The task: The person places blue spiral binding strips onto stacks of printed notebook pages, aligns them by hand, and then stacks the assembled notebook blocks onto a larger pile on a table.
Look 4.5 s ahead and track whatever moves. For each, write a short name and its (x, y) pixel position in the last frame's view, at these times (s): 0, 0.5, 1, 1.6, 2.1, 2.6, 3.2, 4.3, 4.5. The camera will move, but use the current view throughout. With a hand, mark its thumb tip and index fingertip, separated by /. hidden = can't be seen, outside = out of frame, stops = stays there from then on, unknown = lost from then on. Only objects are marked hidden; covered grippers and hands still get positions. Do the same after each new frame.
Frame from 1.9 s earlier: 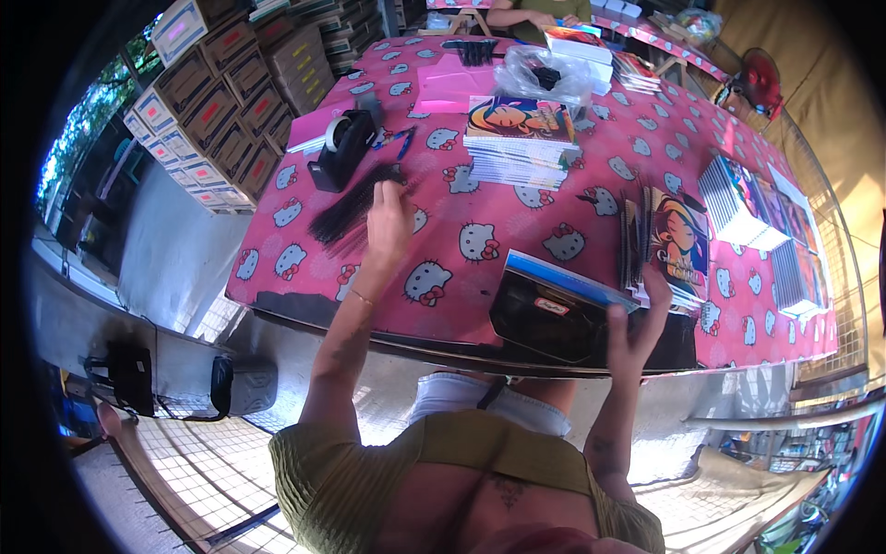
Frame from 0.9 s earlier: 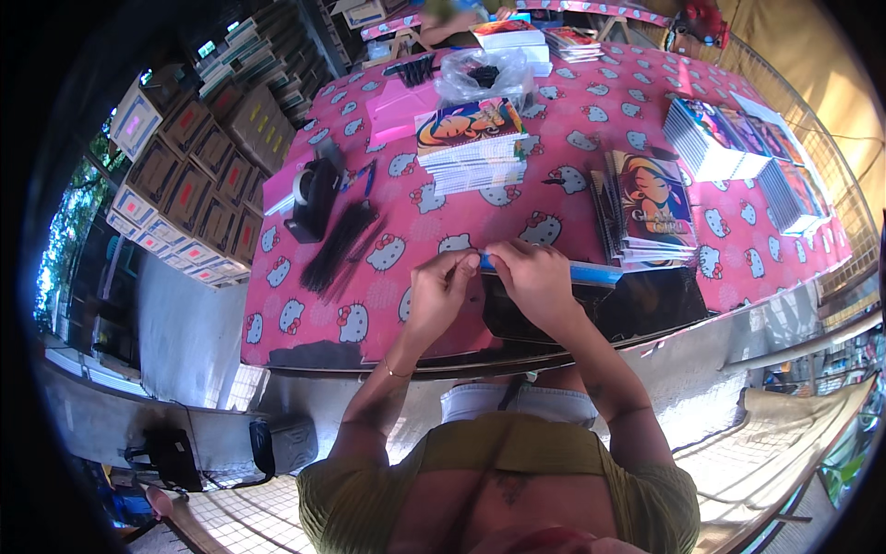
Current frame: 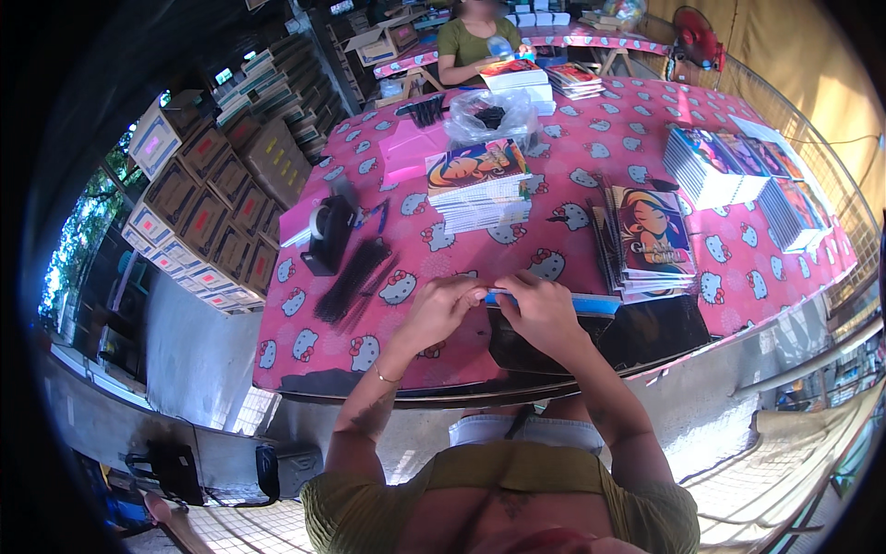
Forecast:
black purse with a small label: (526, 346) (526, 346) (526, 346) (526, 346) (526, 346) (526, 346) (561, 352) (494, 334) (494, 332)
blue-backed cartoon notebook: (556, 302) (549, 303) (551, 301) (544, 300) (553, 301) (556, 298) (552, 304) (521, 299) (519, 300)
black spiral binding coil: (454, 291) (451, 293) (455, 285) (470, 285) (485, 282) stops
left hand: (485, 299)/(485, 279) (491, 296)/(492, 278) (507, 296)/(501, 277) (523, 358)/(506, 311) (542, 352)/(527, 302) (553, 331)/(535, 283) (556, 347)/(544, 294) (570, 335)/(551, 279) (567, 363)/(557, 308)
right hand: (503, 299)/(506, 291) (519, 299)/(517, 290) (533, 297)/(527, 289) (546, 298)/(542, 281) (555, 303)/(550, 291) (558, 311)/(558, 274) (568, 312)/(569, 299) (554, 314)/(551, 303) (555, 316)/(550, 302)

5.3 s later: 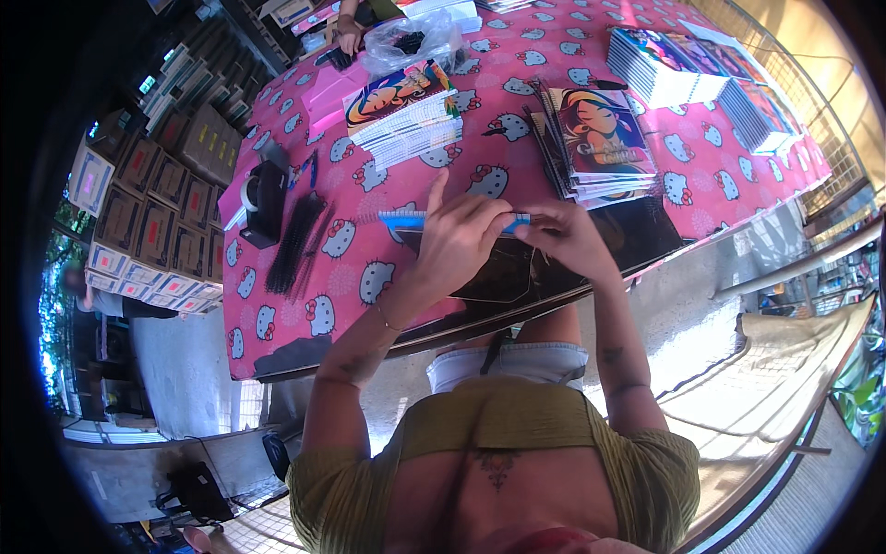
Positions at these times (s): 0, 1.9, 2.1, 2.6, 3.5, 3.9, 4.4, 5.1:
black purse with a small label: (496, 273) (496, 273) (496, 273) (496, 273) (496, 273) (477, 265) (442, 278) (442, 278)
blue-backed cartoon notebook: (454, 222) (601, 122) stops
blue-backed cartoon notebook: (397, 94) (441, 106) (513, 184) (510, 195) (478, 223) (488, 222) (480, 222) (488, 219)
black spiral binding coil: hidden hidden hidden hidden hidden hidden (321, 224) (389, 229)
left hand: (503, 223)/(502, 209) (396, 98)/(400, 83) (463, 148)/(470, 134) (457, 168)/(466, 157) (439, 215)/(446, 193) (361, 217)/(352, 213) (328, 221)/(328, 202) (411, 234)/(404, 217)
right hand: (520, 226)/(513, 214) (561, 149)/(598, 91) (547, 223)/(549, 198) (535, 229)/(537, 215) (517, 248)/(532, 204) (524, 230)/(540, 195) (433, 233)/(428, 217) (431, 220)/(430, 213)

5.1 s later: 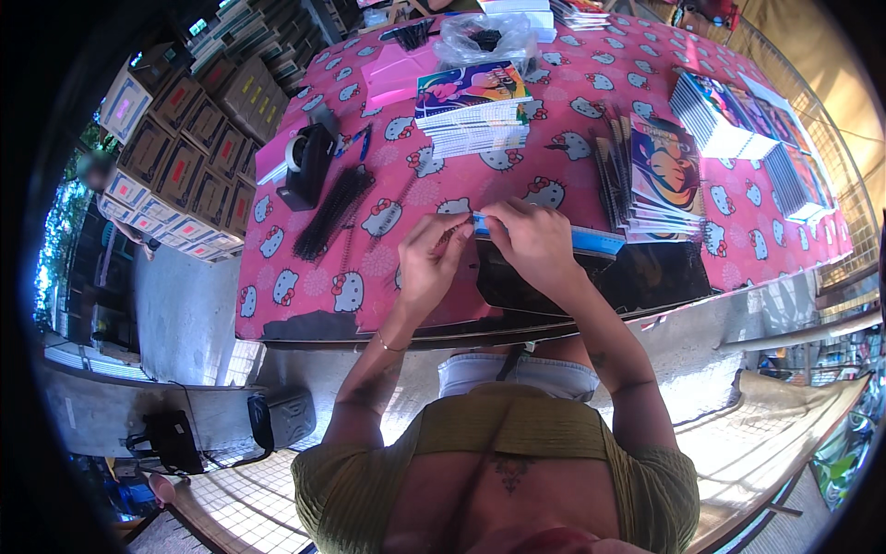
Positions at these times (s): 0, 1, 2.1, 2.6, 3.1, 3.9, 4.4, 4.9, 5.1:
black purse with a small label: (515, 283) (515, 283) (515, 283) (515, 283) (572, 292) (544, 282) (542, 280) (552, 299) (461, 206)
blue-backed cartoon notebook: (551, 234) (550, 234) (540, 231) (543, 230) (540, 236) (527, 226) stops
black spiral binding coil: (446, 222) (444, 218) (472, 213) (482, 210) (493, 216) (493, 205) (503, 205) (516, 209) (507, 212)
left hand: (467, 232)/(464, 213) (485, 224)/(488, 205) (525, 289)/(514, 235) (543, 283)/(532, 229) (554, 290)/(543, 230) (563, 242)/(543, 176) (578, 234)/(565, 172) (578, 269)/(580, 224) (579, 240)/(580, 226)
right hand: (490, 222)/(491, 215) (506, 229)/(504, 218) (546, 232)/(539, 216) (560, 248)/(570, 189) (569, 241)/(572, 229) (564, 243)/(558, 232) (564, 244)/(555, 232) (561, 250)/(559, 234) (590, 249)/(585, 238)

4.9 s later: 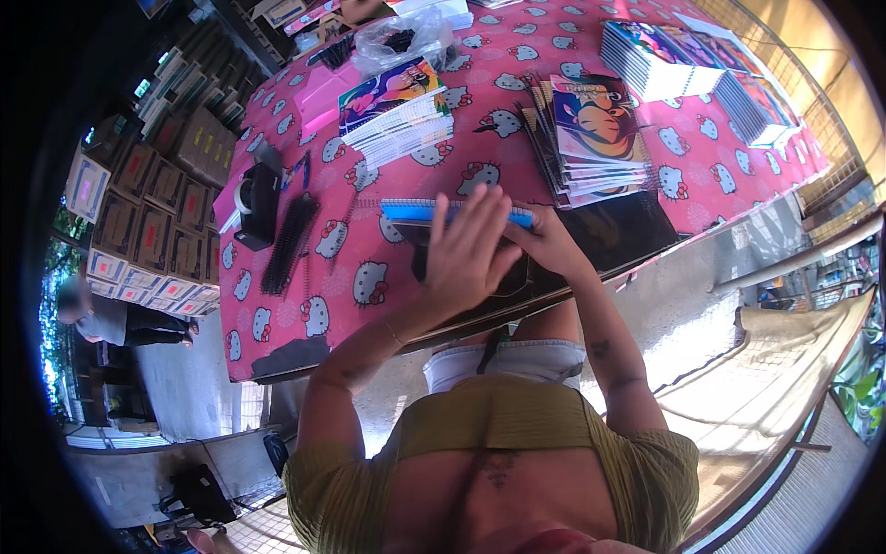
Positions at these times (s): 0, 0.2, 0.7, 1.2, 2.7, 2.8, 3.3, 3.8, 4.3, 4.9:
black purse with a small label: (507, 281) (396, 211) stops
blue-backed cartoon notebook: (457, 213) (452, 218) (448, 219) (597, 68) (566, 231) (579, 225) (584, 228) (585, 225) (595, 251) (566, 230)
stack of spiral-bound notebooks: (591, 141) (591, 141) (591, 141) (591, 141) (617, 204) (625, 201) (633, 207) (637, 205) (644, 204) (612, 197)
black spiral binding coil: (438, 202) (433, 207) (428, 218) hidden hidden hidden hidden hidden hidden hidden
left hand: (515, 247)/(506, 201) (510, 217)/(509, 202) (477, 230)/(478, 204) (546, 111)/(572, 98) (541, 121)/(570, 132) (543, 114)/(574, 127) (554, 103)/(588, 121) (566, 60)/(607, 84) (688, 232)/(698, 173) (565, 78)/(590, 91)
right hand: (500, 231)/(495, 215) (527, 223)/(521, 213) (519, 208)/(519, 198) (625, 132)/(625, 103) (591, 276)/(692, 245) (602, 271)/(693, 236) (597, 277)/(697, 233) (585, 271)/(687, 240) (585, 262)/(690, 234) (578, 268)/(685, 228)

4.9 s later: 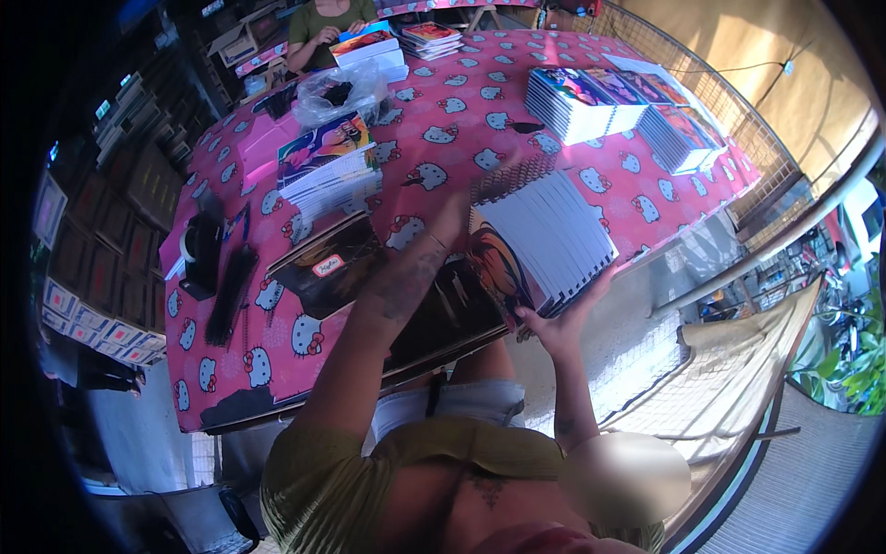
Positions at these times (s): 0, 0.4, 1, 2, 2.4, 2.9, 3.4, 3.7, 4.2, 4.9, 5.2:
black purse with a small label: (328, 266) (328, 266) (328, 266) (320, 257) (376, 277) (382, 293) (382, 293) (382, 293) (381, 295) (377, 307) (377, 307)
blue-backed cartoon notebook: (498, 274) (537, 253) (532, 184) (526, 172) stops
blue-backed cartoon notebook: (323, 145) (323, 145) (323, 145) (323, 145) (338, 141) (416, 190) (429, 212) (431, 220) (387, 253) (407, 255) (406, 254)
stack of spiral-bound notebooks: (540, 242) (556, 238) (528, 194) (521, 188) stops
left hand: (505, 135)/(528, 146) (512, 160)/(530, 167) (498, 184)/(492, 176) (405, 226)/(382, 189) (348, 166)/(341, 146) (364, 173)/(368, 159) (387, 200)/(390, 184) (391, 210)/(394, 194) (335, 266)/(315, 254) (327, 245)/(324, 228) (336, 273)/(334, 263)
right hand: (512, 310)/(614, 267) (579, 256)/(648, 217) (542, 152)/(531, 160) (550, 128)/(567, 107) (416, 262)/(403, 239) (450, 224)/(453, 201) (445, 242)/(446, 226) (442, 247)/(444, 225) (420, 260)/(440, 214) (364, 261)/(359, 243) (358, 259)/(356, 250)

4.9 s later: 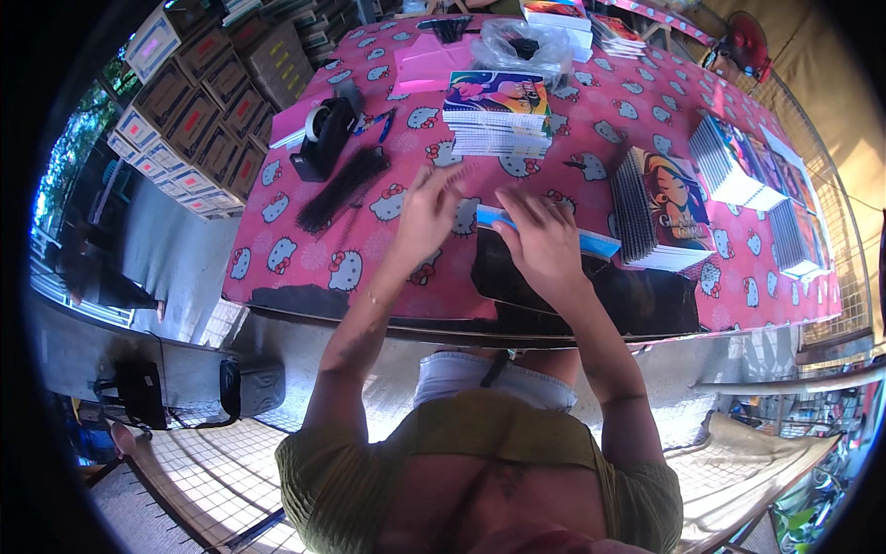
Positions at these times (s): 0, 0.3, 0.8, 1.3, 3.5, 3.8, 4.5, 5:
black purse with a small label: (512, 274) (512, 274) (512, 274) (512, 274) (540, 291) (487, 268) (539, 292) (538, 289)
blue-backed cartoon notebook: (548, 233) (544, 230) (544, 231) (547, 230) (535, 232) (530, 233) stops
black spiral binding coil: (440, 193) (447, 210) (442, 207) (464, 204) (499, 207) stops
left hand: (458, 187)/(462, 169) (463, 220)/(464, 209) (476, 217)/(477, 198) (487, 222)/(487, 190) (553, 261)/(549, 200) (558, 296)/(561, 236) (564, 248)/(567, 217) (566, 246)/(564, 235)
right hand: (500, 221)/(502, 200) (494, 215)/(494, 206) (495, 218)/(495, 209) (520, 222)/(517, 211) (553, 247)/(558, 238) (559, 252)/(554, 237) (550, 258)/(550, 242) (586, 249)/(583, 243)

